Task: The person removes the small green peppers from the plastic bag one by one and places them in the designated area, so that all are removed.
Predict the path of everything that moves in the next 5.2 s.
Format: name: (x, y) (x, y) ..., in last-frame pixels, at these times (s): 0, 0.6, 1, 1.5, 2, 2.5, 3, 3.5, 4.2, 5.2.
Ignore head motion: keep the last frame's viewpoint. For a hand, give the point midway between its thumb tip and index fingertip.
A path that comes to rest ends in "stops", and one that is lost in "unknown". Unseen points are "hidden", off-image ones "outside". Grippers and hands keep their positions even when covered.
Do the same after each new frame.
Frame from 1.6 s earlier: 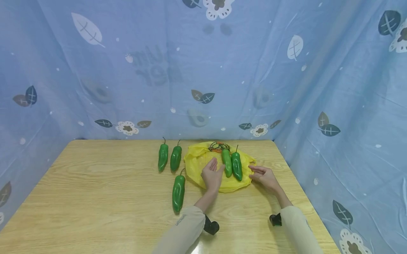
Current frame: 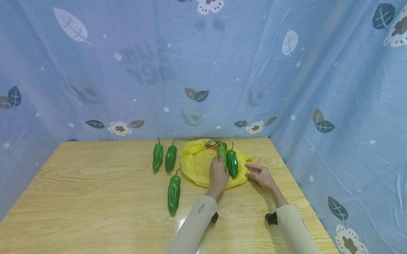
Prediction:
light green pepper: (222, 158) (221, 159) (219, 159) (217, 164) (217, 168) (210, 166) (195, 166) (181, 168) (157, 179) (154, 191)
left hand: (225, 162) (224, 163) (222, 164) (219, 169) (218, 173) (210, 173) (194, 174) (179, 177) (155, 188) (152, 200)

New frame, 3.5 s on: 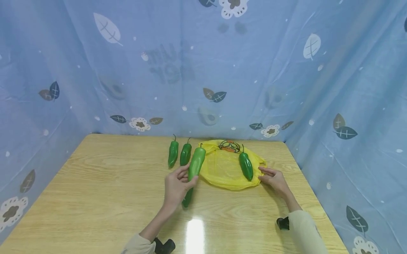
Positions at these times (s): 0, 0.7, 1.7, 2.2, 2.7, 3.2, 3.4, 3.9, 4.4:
light green pepper: (196, 164) (173, 174) (169, 185) stops
left hand: (194, 173) (171, 182) (167, 193) (166, 195) (170, 180) (204, 172) (219, 174) (248, 171) (250, 163)

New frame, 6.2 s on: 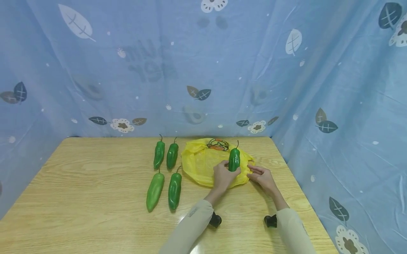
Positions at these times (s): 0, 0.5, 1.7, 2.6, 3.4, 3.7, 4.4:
dark green pepper: (234, 161) (231, 154) (183, 142) (147, 140) (142, 143) (143, 146) (142, 152)
left hand: (237, 166) (233, 160) (184, 146) (147, 145) (141, 147) (141, 150) (141, 160)

